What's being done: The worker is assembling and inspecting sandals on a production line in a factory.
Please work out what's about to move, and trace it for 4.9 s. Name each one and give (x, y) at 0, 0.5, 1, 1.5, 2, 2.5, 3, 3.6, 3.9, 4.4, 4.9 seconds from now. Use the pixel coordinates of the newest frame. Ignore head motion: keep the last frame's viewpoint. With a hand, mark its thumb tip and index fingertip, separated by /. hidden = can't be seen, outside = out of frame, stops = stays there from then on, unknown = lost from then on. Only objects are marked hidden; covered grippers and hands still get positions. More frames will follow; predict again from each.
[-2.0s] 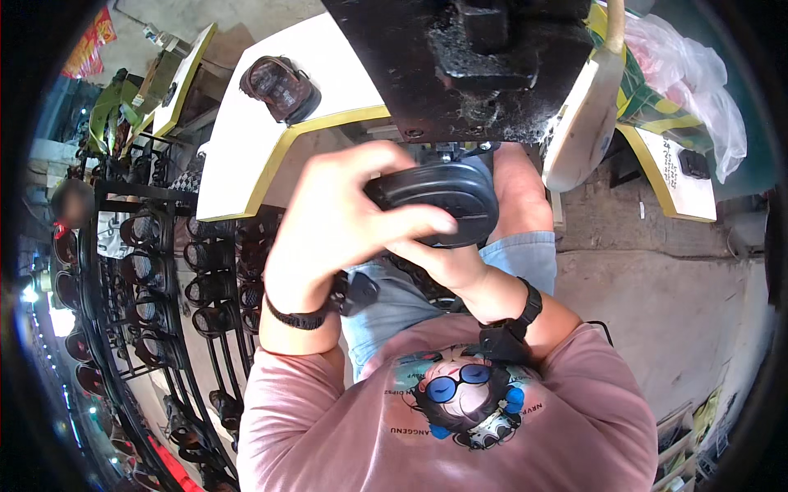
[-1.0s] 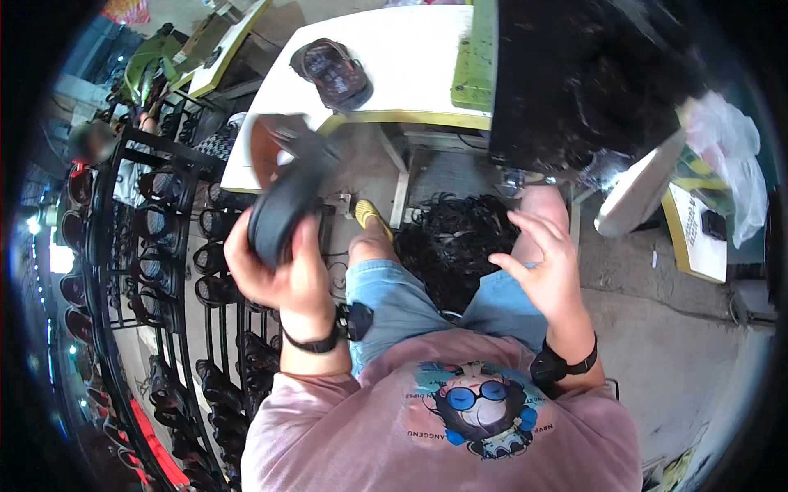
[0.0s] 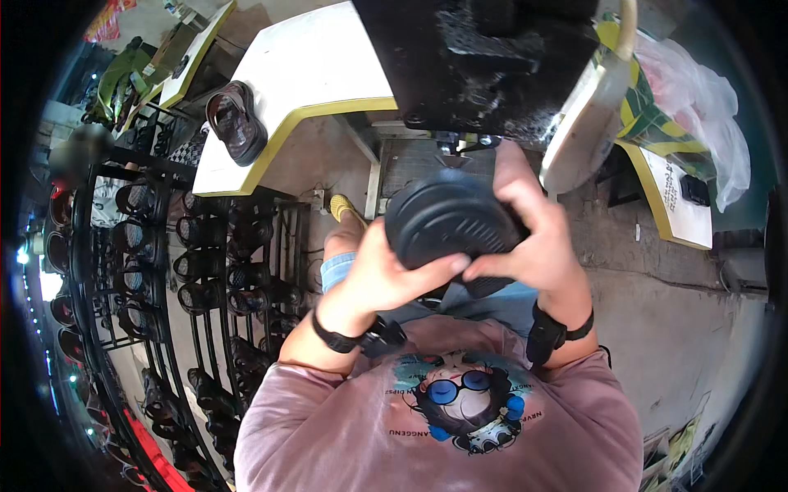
brown sandal with black sole: (236, 122) (236, 122) (236, 122) (236, 122) (236, 122) (236, 122) (236, 122) (236, 122) (236, 122) (239, 112) (242, 103)
brown sandal with black sole: (453, 228) (518, 225) (407, 212) (432, 218) (453, 194) (478, 206) (418, 200) (472, 210) (417, 213) (225, 100) (292, 90)
left hand: (460, 266)/(459, 199) (469, 227)/(481, 180) (229, 194)/(263, 133) (397, 245)/(373, 198) (462, 238)/(464, 181) (394, 228)/(407, 184) (390, 196)/(358, 153) (440, 219)/(431, 187) (340, 173)/(329, 149) (268, 93)/(261, 89) (271, 108)/(270, 103)
right hand: (464, 274)/(495, 205) (582, 287)/(571, 231) (474, 251)/(481, 199) (447, 239)/(466, 208) (458, 199)/(488, 154) (519, 251)/(519, 206) (397, 231)/(401, 191) (493, 227)/(512, 172) (452, 232)/(473, 188) (459, 229)/(470, 207) (365, 245)/(360, 222)

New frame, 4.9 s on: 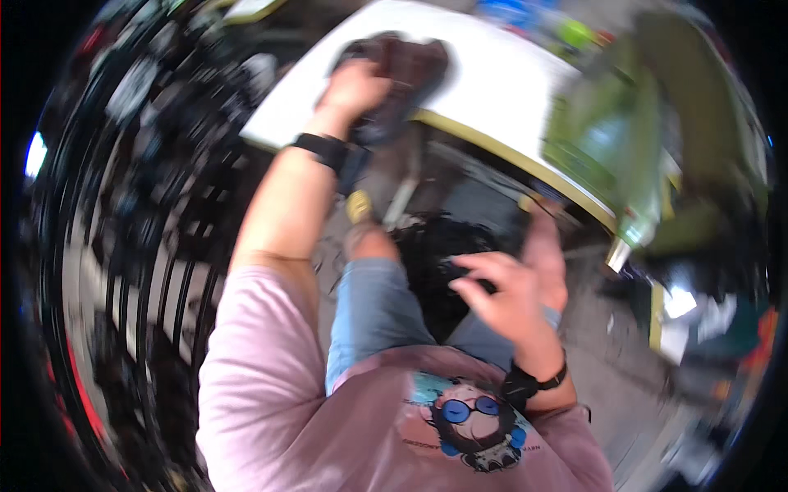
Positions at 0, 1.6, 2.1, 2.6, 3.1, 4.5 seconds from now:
brown sandal with black sole: hidden hidden (304, 283) (275, 101) (339, 121) (534, 271)
brown sandal with black sole: hidden hidden (318, 282) (345, 124) (426, 71) (426, 71)
left hand: (377, 86)/(372, 80) (310, 270)/(309, 267) (286, 294)/(288, 292) (289, 136)/(280, 134) (343, 185)/(349, 156) (448, 237)/(466, 181)

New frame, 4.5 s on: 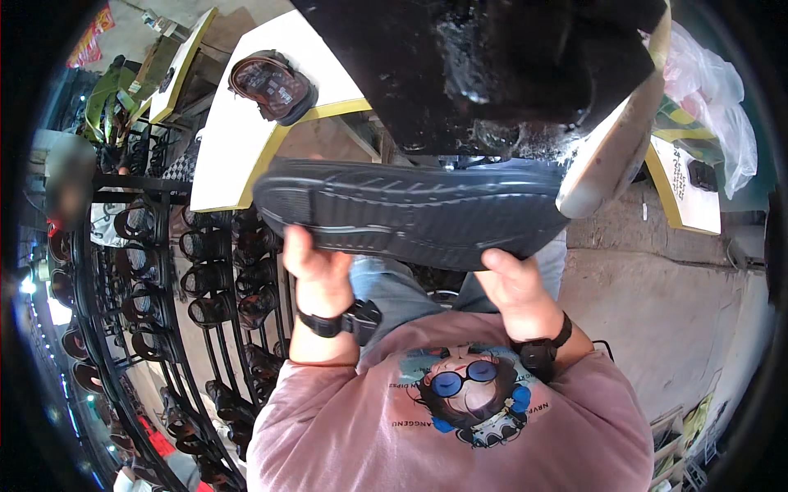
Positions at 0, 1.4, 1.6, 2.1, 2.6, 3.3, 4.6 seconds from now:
brown sandal with black sole: (412, 212) (479, 225) (486, 225) (437, 216) (457, 220) (187, 196) (214, 164)
brown sandal with black sole: (272, 86) (272, 86) (272, 86) (272, 86) (272, 86) (272, 86) (532, 224)
left hand: (280, 230)/(308, 166) (435, 257)/(416, 201) (386, 254)/(392, 209) (428, 217)/(399, 172) (438, 231)/(428, 200) (251, 214)/(206, 208) (504, 243)/(503, 206)
right hand: (484, 260)/(482, 203) (451, 330)/(454, 293) (521, 283)/(508, 224) (393, 248)/(397, 201) (478, 255)/(506, 183) (491, 235)/(515, 182) (551, 313)/(537, 264)

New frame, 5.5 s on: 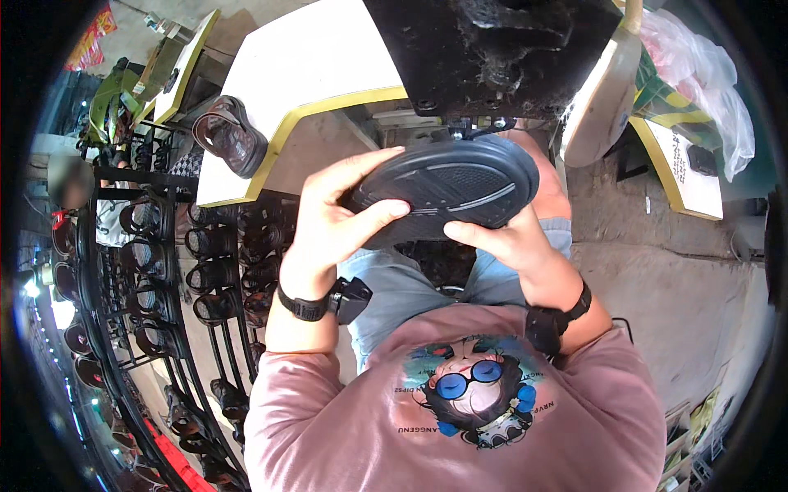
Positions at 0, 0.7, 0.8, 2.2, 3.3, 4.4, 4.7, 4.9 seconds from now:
brown sandal with black sole: (230, 135) (230, 135) (230, 135) (230, 135) (230, 135) (302, 288) (324, 319) hidden
brown sandal with black sole: (443, 191) (462, 186) (460, 190) (464, 180) (259, 98) (316, 298) (334, 300) hidden
left hand: (407, 215)/(393, 157) (476, 232)/(466, 171) (469, 230)/(459, 172) (480, 203)/(448, 170) (283, 137)/(274, 110) (323, 309)/(321, 300) (335, 314)/(337, 322) (347, 293)/(348, 299)
right hand: (446, 234)/(449, 179) (477, 183)/(524, 172) (474, 191)/(528, 185) (428, 227)/(432, 175) (446, 159)/(444, 163) (264, 148)/(263, 130) (249, 155)/(233, 136) (254, 153)/(250, 127)

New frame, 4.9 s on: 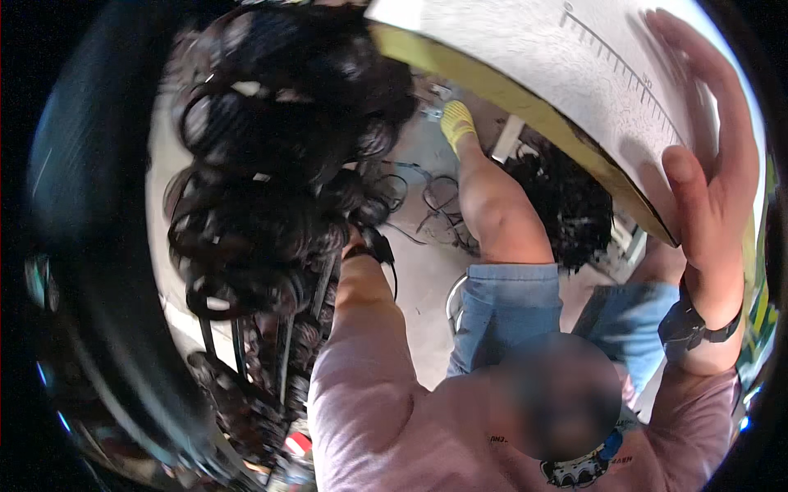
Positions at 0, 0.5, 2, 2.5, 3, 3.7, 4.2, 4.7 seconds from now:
black metal shoe rack: (234, 234) (234, 234) (100, 293) (119, 313) (140, 384) outside stops
left hand: (351, 222)/(346, 226) (364, 235)/(371, 237) (127, 198)/(125, 192) (129, 138)/(138, 131) (183, 313)/(72, 287) unknown
right hand: (657, 129)/(662, 29) (646, 42)/outside unknown

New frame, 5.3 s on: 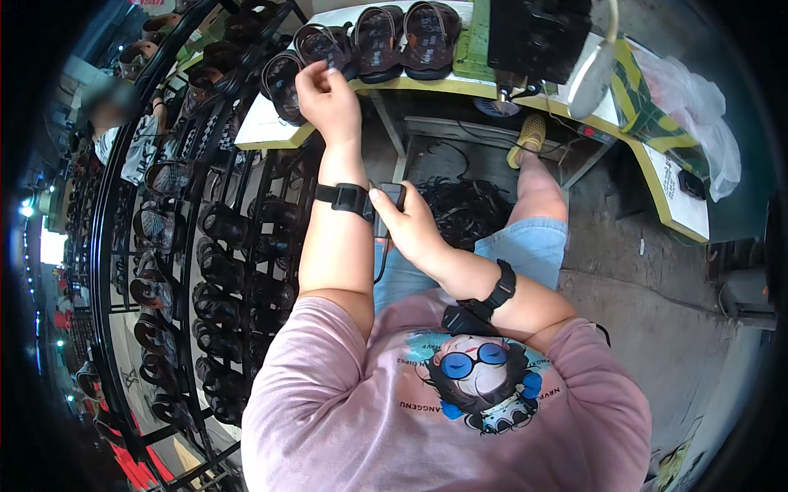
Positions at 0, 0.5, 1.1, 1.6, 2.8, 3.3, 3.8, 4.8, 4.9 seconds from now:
left hand: (329, 73)/(321, 68) (342, 63)/(334, 61) (350, 55)/(343, 53) (324, 64)/(318, 60) (520, 223)/(514, 224) (520, 240)/(512, 212) (520, 237)/(507, 208) (533, 239)/(530, 221) (509, 230)/(510, 192)
right hand: (370, 192)/(383, 194) (390, 184)/(389, 195) (381, 210)/(381, 207) (377, 218)/(368, 199) (517, 100)/(516, 107) (539, 87)/(527, 92) (600, 111)/(582, 109) (610, 127)/(599, 130) (617, 126)/(603, 130)

